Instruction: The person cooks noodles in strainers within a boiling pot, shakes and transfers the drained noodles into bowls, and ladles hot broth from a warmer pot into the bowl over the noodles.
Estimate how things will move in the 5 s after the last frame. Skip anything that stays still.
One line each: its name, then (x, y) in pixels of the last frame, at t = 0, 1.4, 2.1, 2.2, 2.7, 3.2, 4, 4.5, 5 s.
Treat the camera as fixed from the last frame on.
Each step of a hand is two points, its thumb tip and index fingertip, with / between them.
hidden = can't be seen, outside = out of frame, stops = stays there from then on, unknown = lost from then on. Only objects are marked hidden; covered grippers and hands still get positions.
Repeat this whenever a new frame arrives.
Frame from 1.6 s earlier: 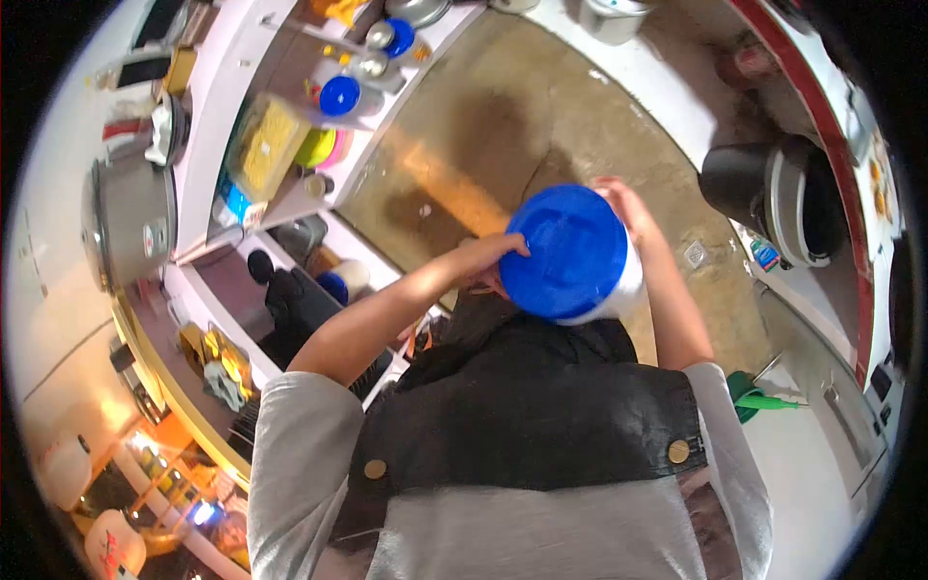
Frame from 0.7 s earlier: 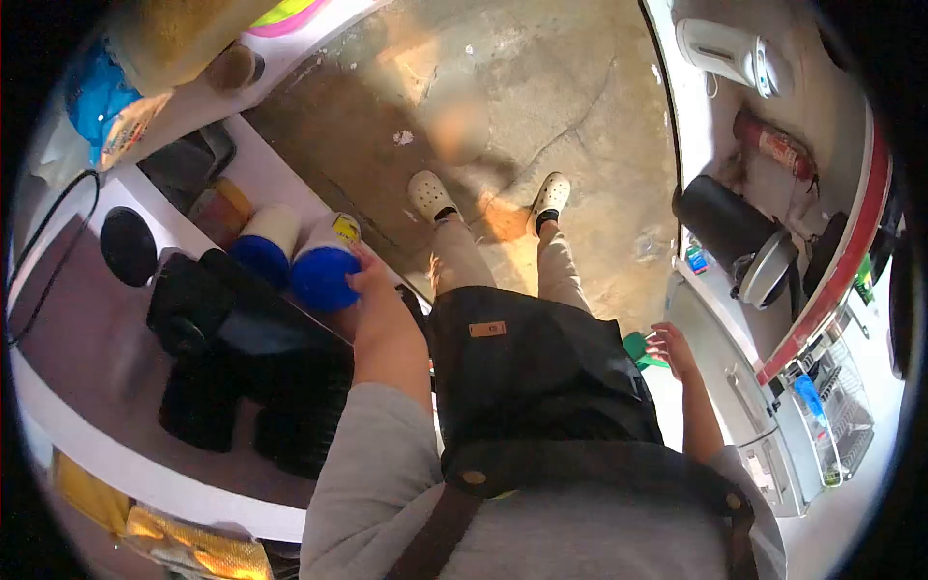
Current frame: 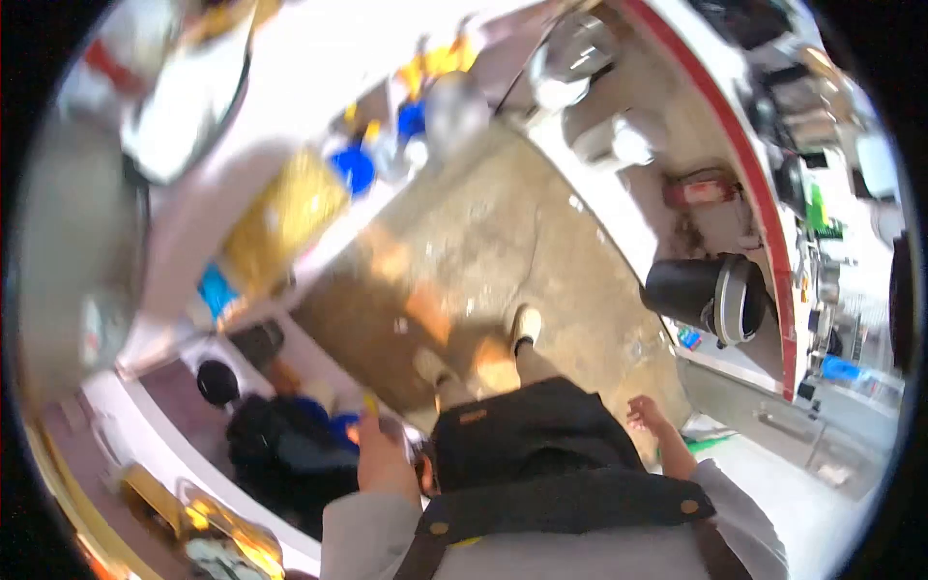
left hand: (337, 415)/(346, 404) (250, 242)/(228, 241) (232, 250)/(223, 241) (245, 252)/(237, 239) (276, 244)/(272, 230) (273, 237)/(253, 212) (712, 154)/(717, 150) unknown
right hand: (631, 405)/(628, 403) (579, 291)/(575, 288) (343, 216)/(347, 231) (337, 204)/(328, 230) (307, 162)/(295, 194) (470, 267)/(471, 264) (649, 350)/(640, 350) (819, 204)/(811, 198) unknown

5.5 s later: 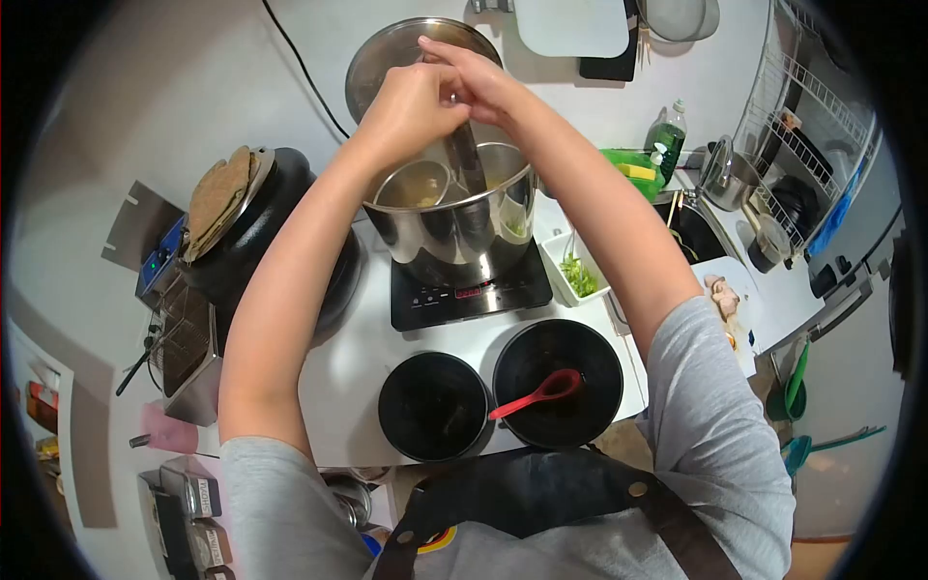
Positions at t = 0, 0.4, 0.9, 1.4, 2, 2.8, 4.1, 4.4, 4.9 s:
noodle strainer with wooden handle: (413, 186) (439, 184) (418, 188) (408, 161) (413, 180) (383, 200) (375, 202) (407, 192) (447, 179)
noodle strainer with dark handle: (490, 167) (497, 166) (487, 167) (477, 130) (479, 160) (442, 182) (425, 188) (472, 176) (506, 145)
thin metal stirring utensil: hidden hidden hidden hidden hidden hidden hidden (383, 187) (399, 199)
left hand: (453, 108)/(453, 97) (468, 139)/(465, 111) (358, 98)/(355, 110) (349, 66)/(348, 97) (420, 182)/(404, 192) (272, 358)/(275, 352) (46, 423)/(51, 419) (353, 176)/(346, 171) (394, 189)/(390, 182)
right hand: (423, 49)/(423, 69) (472, 109)/(478, 107) (498, 71)/(501, 91) (525, 28)/(524, 53) (505, 144)/(512, 158) (473, 175)/(464, 169) (450, 182)/(458, 168) (470, 183)/(477, 168) (506, 172)/(514, 167)

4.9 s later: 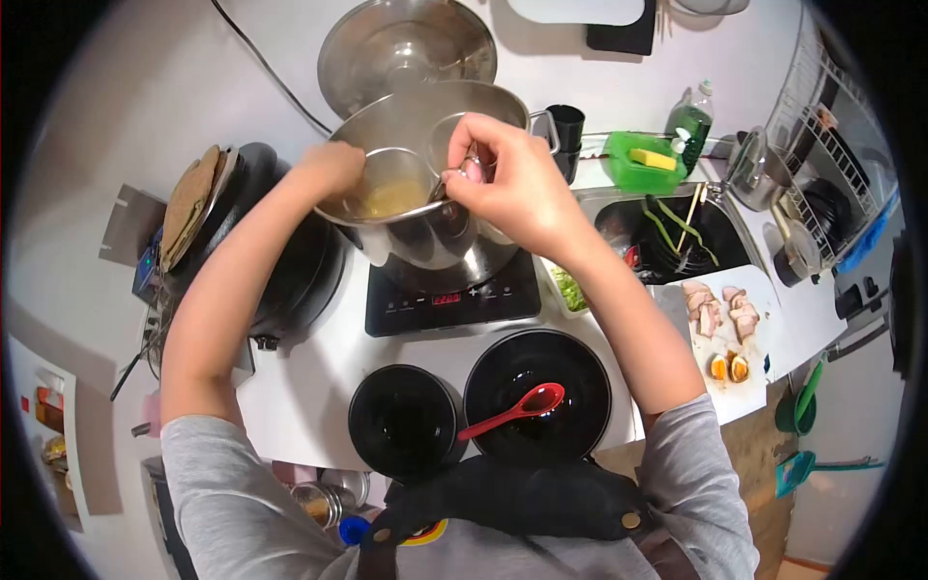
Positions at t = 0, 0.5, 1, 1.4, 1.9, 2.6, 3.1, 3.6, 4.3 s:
noodle strainer with dark handle: (454, 142) (449, 149) (452, 150) (453, 151) (455, 151) (459, 150) (461, 147) (462, 148) (479, 142)
thin metal stirring utensil: (362, 199) (369, 200) (371, 197) (373, 174) (368, 173) (367, 165) (384, 171) (369, 191) hidden
left hand: (355, 188)/(352, 179) (355, 171)/(350, 172) (349, 182)/(348, 178) (343, 175)/(343, 171) (346, 175)/(349, 167) (345, 161)/(344, 159) (352, 156)/(353, 152) (334, 172)/(336, 169) (450, 137)/(448, 132)
right hand: (454, 178)/(467, 170) (459, 181)/(472, 171) (454, 182)/(477, 177) (451, 183)/(475, 180) (451, 183)/(476, 181) (449, 185)/(474, 181) (448, 189)/(466, 188) (446, 197)/(463, 192) (453, 237)/(435, 173)

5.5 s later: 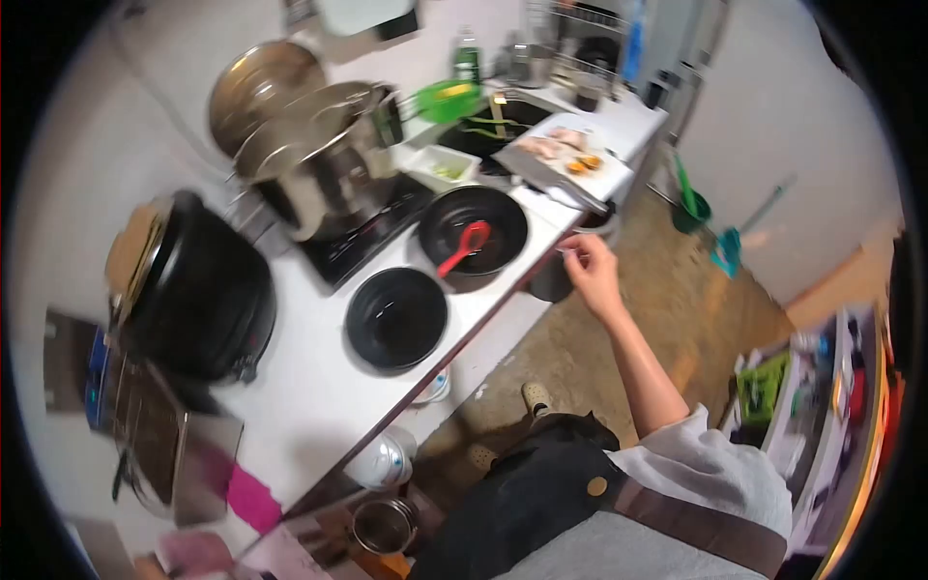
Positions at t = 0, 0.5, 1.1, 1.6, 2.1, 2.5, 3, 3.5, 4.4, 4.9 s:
round clear tub with dark contents: (589, 91) (589, 91) (589, 91) (592, 96) (597, 97) (617, 109) (640, 116) (651, 115) (694, 115) (689, 114)
grey refrigerator door: (682, 109) (682, 109) (682, 109) (682, 109) (682, 109) (679, 104) (688, 119) (720, 121) (721, 132) (720, 129)
left hand: (142, 563)/(143, 567) (438, 397)/(425, 390) (669, 125)/(660, 106) (610, 84)/(587, 71) (601, 82)/(588, 77) (624, 97)/(611, 103) (653, 112)/(638, 128) (662, 114)/(652, 118) (693, 118)/(688, 121) (691, 115)/(697, 121)
right hand: (560, 243)/(556, 236) (685, 462)/(686, 465) (692, 305)/(688, 306) (718, 234)/(714, 237) (697, 111)/(697, 109) (684, 93)/(685, 95) (703, 108)/(703, 108) (748, 127)/(746, 127) (758, 146)/(756, 148) (761, 152)/(758, 153)

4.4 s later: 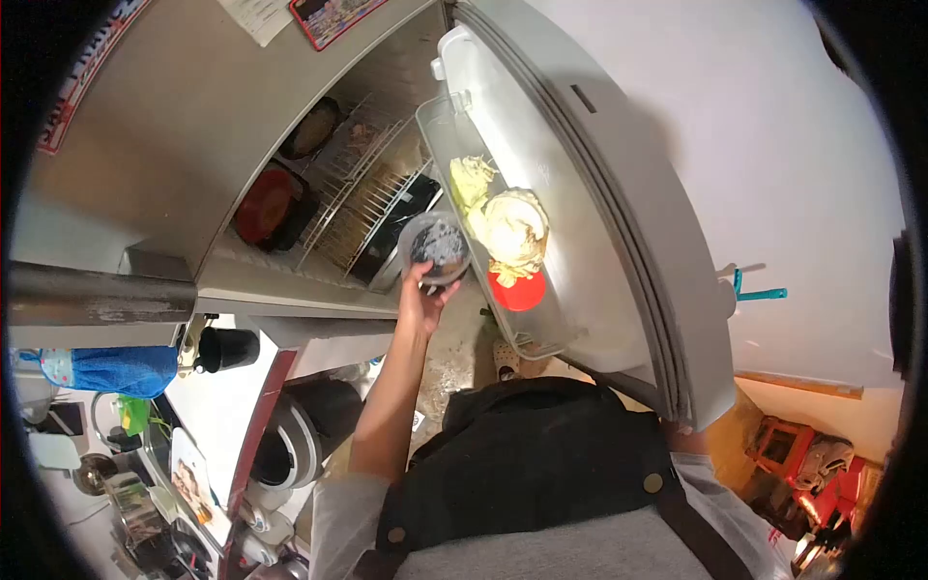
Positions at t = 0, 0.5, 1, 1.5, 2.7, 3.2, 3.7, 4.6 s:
round clear tub with dark contents: (435, 248) (444, 220) (452, 196) (450, 217) (450, 217) hidden hidden hidden
steel saucepan: (129, 356) (129, 356) (129, 356) (129, 356) (151, 446) (317, 479) (375, 250) hidden
grey refrigerator door: (580, 232) (583, 216) (584, 198) (544, 210) (570, 258) (589, 250) (584, 226) (581, 237)
left hand: (428, 264)/(430, 256) (468, 200)/(500, 200) (477, 198)/(484, 202) (244, 417)/(254, 408) (143, 463)/(144, 477) (300, 527)/(279, 537) (385, 270)/(364, 274) (366, 269)/(345, 250)
right hand: (697, 309)/(694, 292) (697, 329)/(693, 311) (694, 339)/(690, 322) (685, 287)/(682, 270) (703, 381)/(721, 374) (690, 384)/(716, 357) (672, 409)/(677, 383) (654, 425)/(653, 406)

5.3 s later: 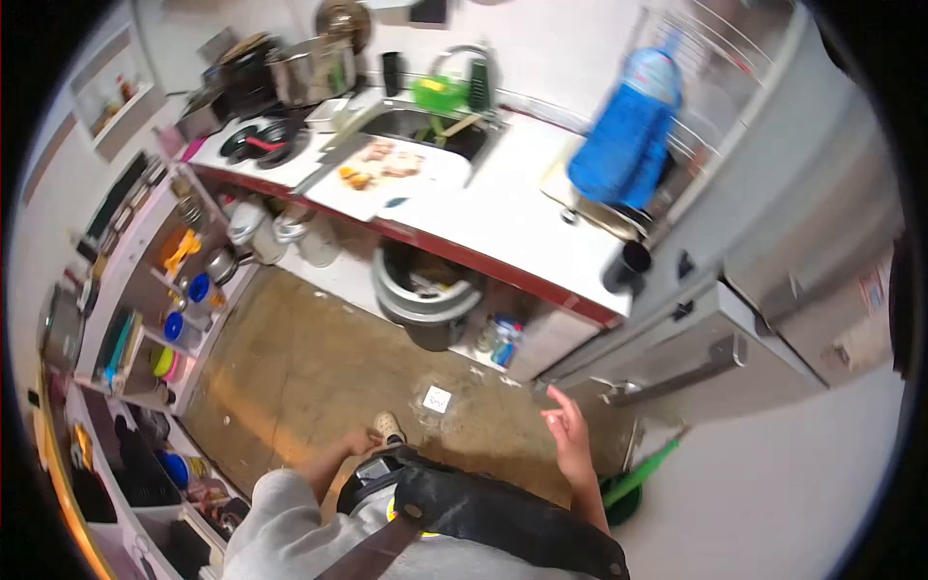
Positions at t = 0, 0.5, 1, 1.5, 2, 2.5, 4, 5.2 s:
left hand: (380, 445)/(379, 440) (246, 417)/(250, 411) (217, 250)/(222, 243) (203, 161)/(211, 155) (210, 116)/(218, 111) (210, 120)/(216, 122) (164, 135)/(163, 133) unknown
right hand: (547, 420)/(550, 393) (322, 347)/(320, 337) (230, 224)/(229, 224) (237, 148)/(238, 147) (237, 113)/(240, 111) (263, 126)/(267, 125) (246, 106)/(250, 105) unknown

